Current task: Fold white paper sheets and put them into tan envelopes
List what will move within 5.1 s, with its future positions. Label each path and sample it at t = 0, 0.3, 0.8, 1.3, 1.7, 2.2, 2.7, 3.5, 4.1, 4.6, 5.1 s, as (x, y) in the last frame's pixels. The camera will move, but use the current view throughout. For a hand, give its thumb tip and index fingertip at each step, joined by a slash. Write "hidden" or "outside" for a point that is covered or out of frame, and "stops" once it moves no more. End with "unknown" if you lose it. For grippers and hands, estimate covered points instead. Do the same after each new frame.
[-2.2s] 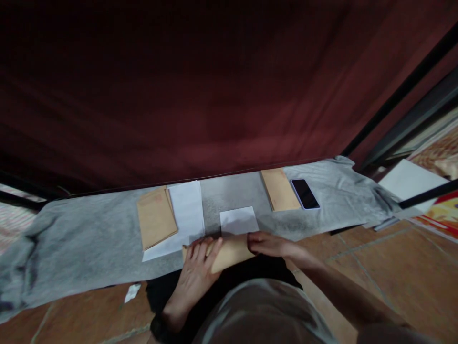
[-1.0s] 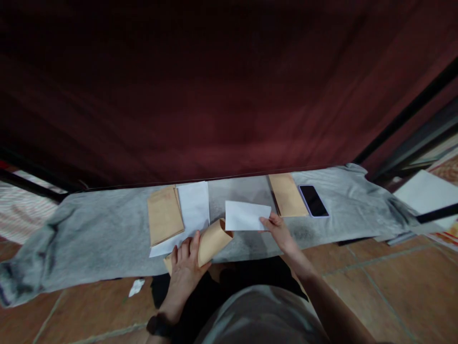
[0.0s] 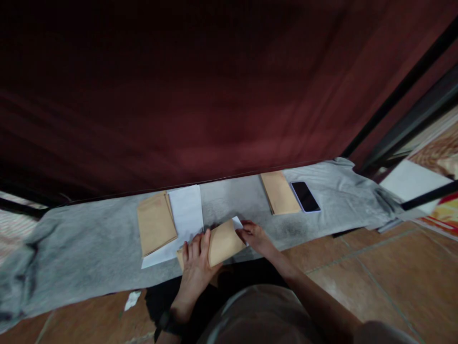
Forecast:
tan envelope: (215, 245) (217, 245) (218, 242) (221, 221) (222, 220) (226, 215) stops
left hand: (215, 259)/(208, 232) (218, 258)/(211, 232) (218, 255)/(214, 230) (220, 249)/(201, 236) (235, 236)/(233, 235) (224, 231)/(222, 225) (230, 238)/(230, 226) (231, 207)/(229, 197) (227, 243)/(231, 232) (222, 246)/(232, 235) (223, 247)/(234, 235)
right hand: (239, 231)/(237, 238) (239, 236)/(238, 241) (243, 233)/(242, 227) (247, 224)/(244, 225) (244, 229)/(242, 226) (249, 232)/(249, 222) (242, 236)/(235, 229) (241, 235)/(237, 229) (242, 236)/(237, 231) stops

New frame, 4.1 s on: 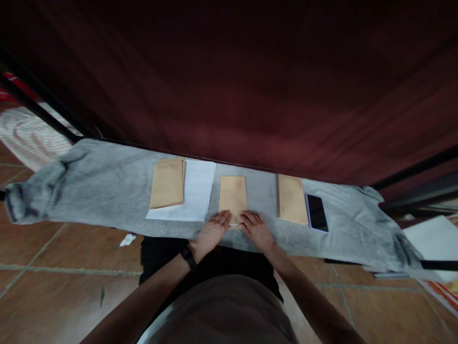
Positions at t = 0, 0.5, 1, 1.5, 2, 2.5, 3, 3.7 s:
left hand: (225, 226)/(232, 217) (220, 227)/(232, 220) (220, 228)/(234, 221) (239, 215)/(242, 205) (241, 201)/(244, 191) (238, 226)/(240, 213) (226, 234)/(234, 223) (228, 239)/(233, 223)
right hand: (242, 225)/(238, 218) (243, 226)/(238, 220) (243, 226)/(236, 220) (241, 233)/(238, 220) (240, 233)/(237, 219) (241, 232)/(237, 221) (243, 225)/(237, 221) (231, 240)/(230, 224)

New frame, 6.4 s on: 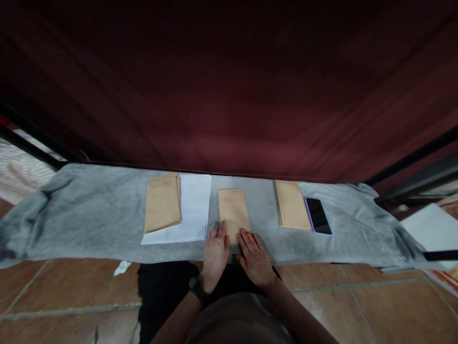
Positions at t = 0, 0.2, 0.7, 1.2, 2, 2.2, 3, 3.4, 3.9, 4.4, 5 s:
left hand: (226, 236)/(226, 221) (242, 234)/(242, 220) (243, 204)/(244, 194) (244, 213)/(246, 202) (246, 248)/(251, 233) (246, 259)/(251, 240) (246, 265)/(252, 244) (245, 265)/(250, 244) (237, 266)/(243, 244) (238, 255)/(239, 236) (243, 218)/(243, 205)
right hand: (239, 253)/(237, 236) (238, 255)/(238, 238) (239, 253)/(237, 234) (239, 255)/(237, 236) (253, 252)/(246, 253) (255, 246)/(248, 245) (234, 213)/(233, 201) (238, 224)/(234, 210) (245, 256)/(240, 236) (250, 261)/(246, 243) (250, 259)/(245, 242)

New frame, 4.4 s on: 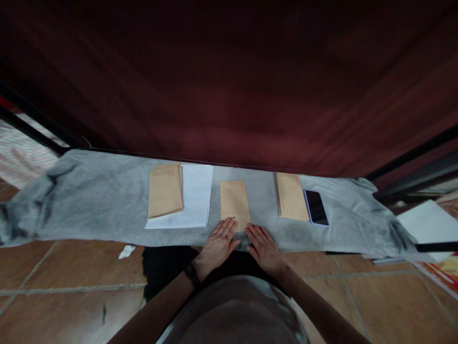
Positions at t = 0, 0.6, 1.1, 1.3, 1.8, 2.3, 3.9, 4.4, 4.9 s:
tan envelope: (235, 204) (234, 205) (235, 207) (235, 207) (235, 202) (235, 204) (289, 187) (292, 194) (291, 194)
left hand: (238, 242)/(239, 224) (243, 207)/(244, 196) (244, 197)/(244, 187) (244, 197)/(244, 187) (245, 212)/(245, 199) (238, 235)/(239, 218) (232, 241)/(232, 225) stops
right hand: (249, 247)/(245, 231) (249, 245)/(245, 230) (248, 245)/(245, 229) (249, 245)/(245, 229) (249, 245)/(245, 230) (249, 239)/(244, 228) (301, 207)/(300, 210) (309, 211)/(309, 212) (305, 209)/(305, 209)

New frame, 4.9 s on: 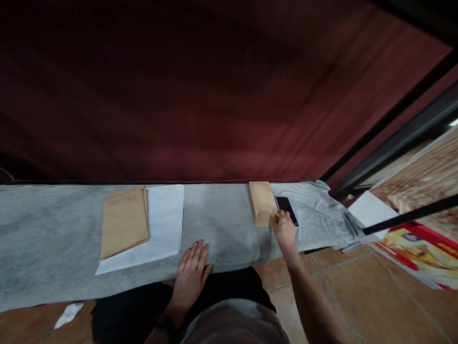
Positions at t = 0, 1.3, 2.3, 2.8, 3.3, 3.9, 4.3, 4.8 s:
left hand: (209, 265)/(208, 247) (154, 250)/(155, 259) (160, 257)/(161, 237) (152, 256)/(161, 236) (163, 259)/(169, 236) (213, 243)/(214, 228) (208, 235)/(202, 221) (211, 224)/(207, 211)
right hand: (277, 216)/(277, 216) (210, 235)/(205, 232) unknown

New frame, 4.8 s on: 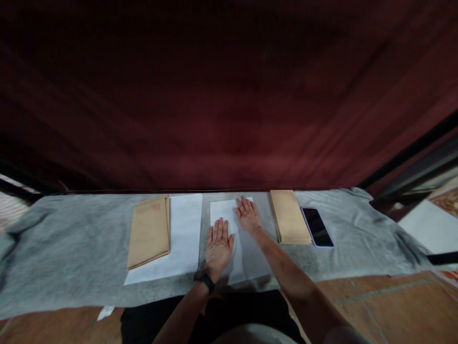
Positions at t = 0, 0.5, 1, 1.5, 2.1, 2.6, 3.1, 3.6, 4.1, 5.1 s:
white paper sheet: (237, 239) (237, 238) (238, 239) (235, 245) (244, 238) (236, 233) (236, 233) (236, 237) (237, 234) (236, 252)
left hand: (232, 237)/(227, 223) (229, 238)/(225, 223) (226, 285)/(234, 265) (218, 272)/(221, 256) (220, 248)/(218, 250) (217, 238)/(216, 231) (249, 246)/(247, 230) (239, 218)/(238, 207) (235, 277)/(237, 257) (216, 295)/(221, 280)
right hand: (237, 211)/(237, 201) (239, 248)/(238, 232) (249, 274)/(248, 253) (270, 261)/(260, 257) (267, 192)/(266, 181) (243, 251)/(241, 235) (244, 260)/(242, 243) (243, 258)/(242, 242) (244, 258)/(242, 241) (264, 282)/(255, 277)

